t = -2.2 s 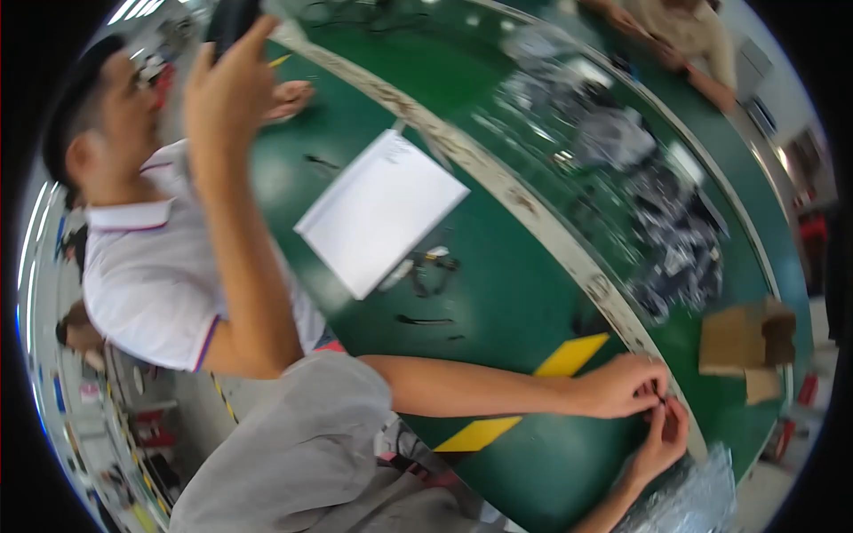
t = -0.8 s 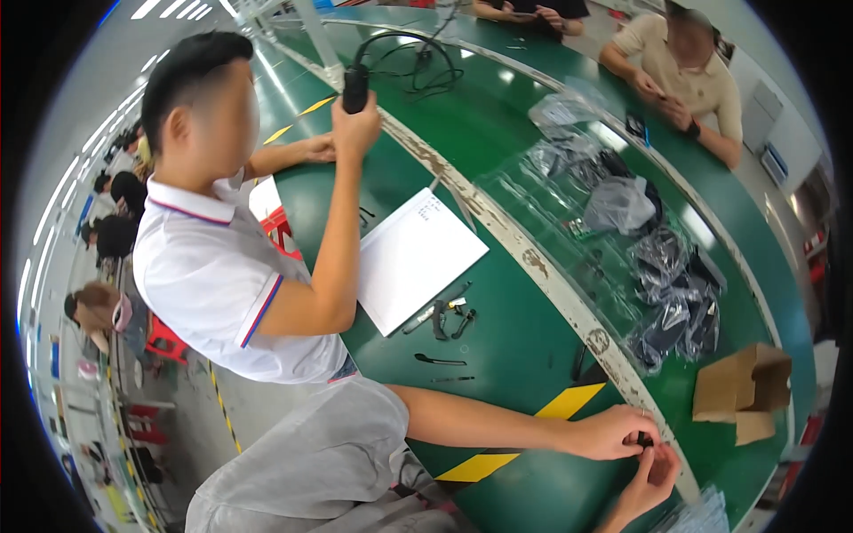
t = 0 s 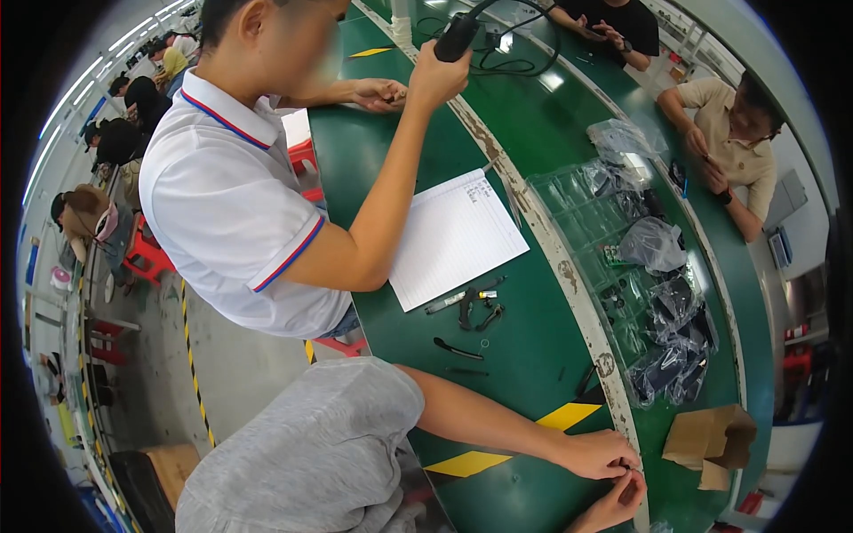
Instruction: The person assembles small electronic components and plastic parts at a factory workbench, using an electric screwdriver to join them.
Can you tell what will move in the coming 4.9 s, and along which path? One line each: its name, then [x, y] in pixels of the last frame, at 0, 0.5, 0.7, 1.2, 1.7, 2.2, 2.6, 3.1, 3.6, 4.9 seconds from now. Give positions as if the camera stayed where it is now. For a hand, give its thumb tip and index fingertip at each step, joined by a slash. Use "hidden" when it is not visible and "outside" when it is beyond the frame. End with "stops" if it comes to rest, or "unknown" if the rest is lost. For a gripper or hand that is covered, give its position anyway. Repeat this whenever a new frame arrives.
right hand: [631, 472]/[635, 470] [633, 475]/[635, 473] [634, 476]/[634, 474] [633, 478]/[637, 468] [627, 478]/[630, 469] [626, 478]/[626, 475] [626, 479]/[626, 479] [626, 480]/[626, 478] [627, 478]/[625, 475] [624, 489]/[629, 483]

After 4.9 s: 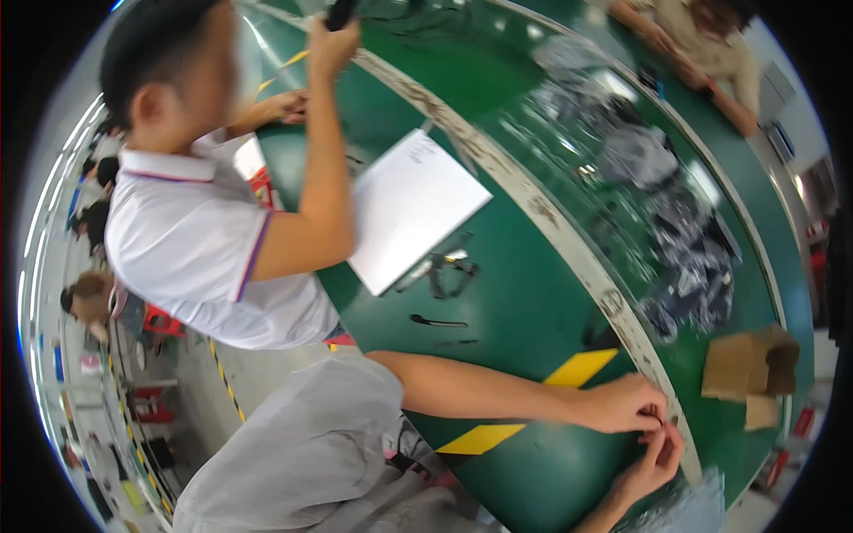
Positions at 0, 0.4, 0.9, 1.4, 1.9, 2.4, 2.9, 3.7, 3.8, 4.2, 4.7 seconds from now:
black plastic earpiece housing with stem and wires: [660, 422] [649, 417] [643, 418] [644, 416] [644, 401] [648, 394] [650, 398] [650, 398] [651, 399] [648, 407] [645, 409]
small round green circuit board with wires: hidden hidden hidden hidden [661, 420] [661, 420] [663, 423] [667, 427] stops
left hand: [653, 428]/[655, 421] [647, 414]/[653, 409] [639, 415]/[648, 407] [638, 413]/[650, 406] [638, 400]/[654, 389] [643, 392]/[658, 385] [647, 399]/[657, 390] [645, 395]/[659, 390] [646, 396]/[659, 389] [644, 403]/[657, 395] [640, 409]/[655, 398]
right hand: [661, 431]/[665, 423] [651, 421]/[656, 413] [647, 424]/[653, 414] [640, 424]/[656, 414] [650, 491]/[652, 492] [673, 434]/[676, 430] [662, 421]/[663, 425] [666, 432]/[667, 426] [666, 433]/[666, 427] [677, 435]/[676, 432] [672, 436]/[672, 429]

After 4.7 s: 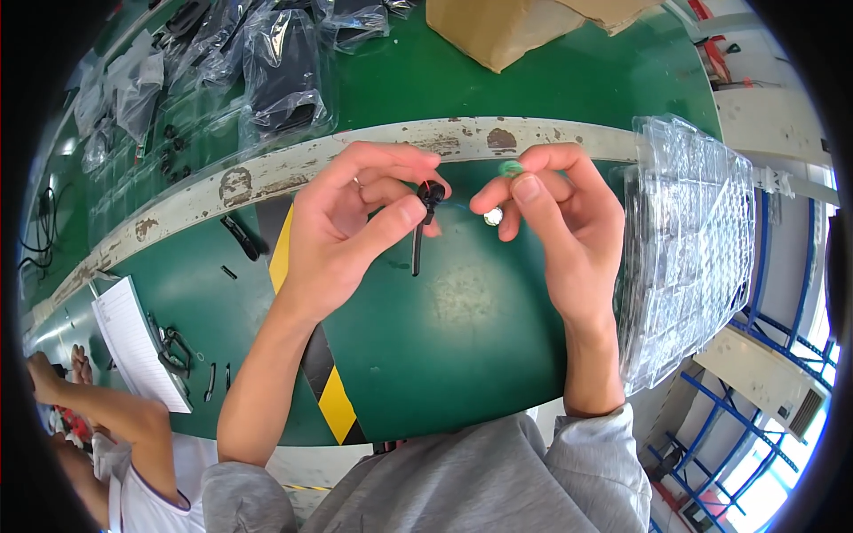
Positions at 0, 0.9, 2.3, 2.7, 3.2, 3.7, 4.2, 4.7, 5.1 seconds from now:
black plastic earpiece housing with stem and wires: [429, 197] [431, 199] [433, 206] [439, 215] [439, 213] [440, 209] [436, 205] [431, 204] [428, 209]
small round green circuit board with wires: [510, 169] [465, 200] [470, 203] [504, 190] [486, 232] [489, 217] [486, 193] [478, 190] [476, 197]
left hand: [418, 209]/[427, 169] [418, 211]/[434, 174] [418, 218]/[432, 184] [432, 229]/[444, 191] [432, 226]/[445, 192] [430, 219]/[439, 182] [428, 219]/[437, 182] [422, 215]/[431, 178] [420, 221]/[428, 183]
right hand: [522, 179]/[515, 166] [477, 215]/[477, 191] [479, 217]/[487, 190] [504, 196]/[509, 178] [491, 228]/[497, 218] [495, 218]/[500, 202] [499, 195]/[484, 187] [498, 185]/[481, 191] [495, 189]/[481, 199]

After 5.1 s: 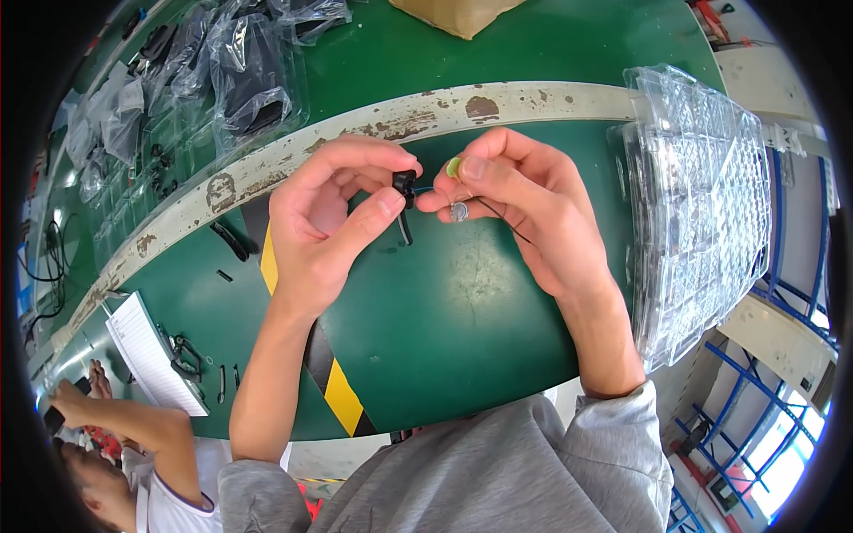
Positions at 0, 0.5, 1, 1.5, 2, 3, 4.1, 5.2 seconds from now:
black plastic earpiece housing with stem and wires: [404, 187] [414, 188] [437, 198] [440, 177] [431, 190] [411, 216] [407, 223] [401, 220]
small round green circuit board with wires: [454, 168] [444, 170] [467, 150] [487, 134] [471, 144] [432, 171] [423, 183] [413, 172]
left hand: [397, 200]/[401, 160] [418, 197]/[429, 177] [453, 191]/[447, 172] [443, 163]/[439, 152] [432, 187]/[431, 176] [407, 185]/[417, 157] [404, 192]/[417, 167] [397, 184]/[399, 151]
right hand: [472, 157]/[460, 170] [470, 167]/[464, 172] [506, 143]/[503, 150] [496, 135]/[496, 137] [484, 157]/[481, 161] [450, 163]/[442, 167] [443, 191]/[442, 156] [443, 188]/[452, 159]

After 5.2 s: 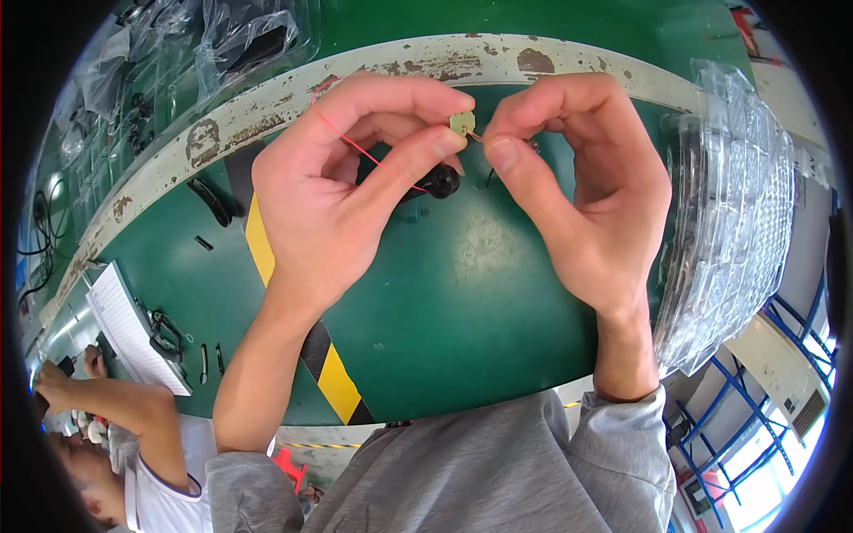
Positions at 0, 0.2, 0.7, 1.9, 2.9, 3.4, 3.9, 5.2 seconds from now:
black plastic earpiece housing with stem and wires: [440, 183] [440, 183] [442, 185] [456, 157] [463, 158] [467, 158] [464, 161] [451, 163]
small round green circuit board with wires: [461, 123] [461, 124] [466, 128] [696, 167] [715, 230] [728, 257] [597, 184] [508, 104]
left hand: [437, 136]/[443, 95] [437, 138]/[443, 96] [441, 139]/[450, 102] [419, 149]/[463, 107] [420, 155]/[456, 120] [425, 153]/[457, 128] [430, 149]/[451, 118] [451, 183]/[463, 149]
right hand: [497, 148]/[515, 112] [501, 142]/[517, 105] [499, 142]/[498, 115] [693, 158]/[686, 178] [732, 221]/[701, 238] [748, 262]/[703, 272] [666, 219]/[597, 230] [527, 103]/[536, 104]

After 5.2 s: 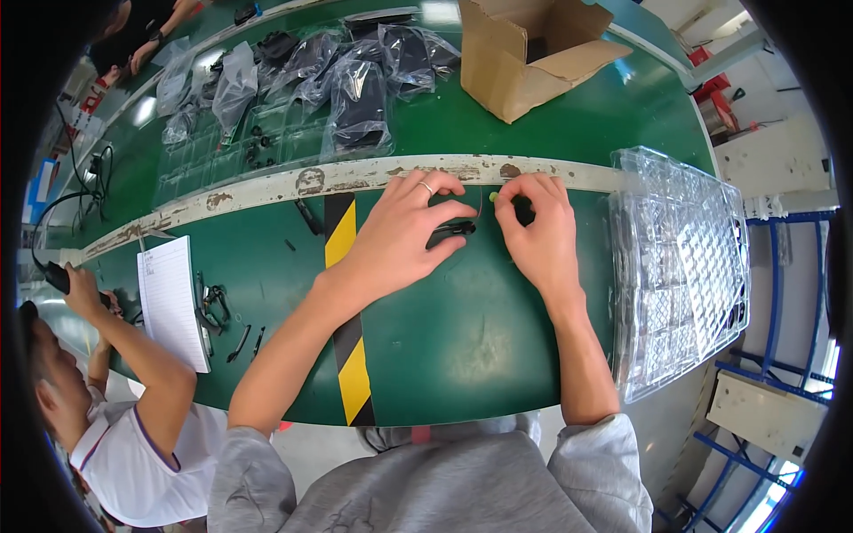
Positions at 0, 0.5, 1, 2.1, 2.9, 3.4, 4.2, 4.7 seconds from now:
black plastic earpiece housing with stem and wires: [458, 228] [442, 172] [453, 201] [457, 221] [462, 206] [463, 205] hidden hidden
left hand: [458, 240]/[466, 219] [448, 183]/[450, 160] [460, 217]/[460, 186] [468, 217]/[474, 203] [463, 206]/[469, 193] [461, 203]/[466, 188] [492, 231]/[487, 214] [490, 219]/[480, 218]
right hand: [506, 196]/[511, 197] [499, 198]/[505, 196] [466, 219]/[477, 185] [497, 216]/[495, 206] [538, 201]/[538, 199] [553, 198]/[551, 201] [515, 214]/[522, 223] [518, 208]/[519, 212]

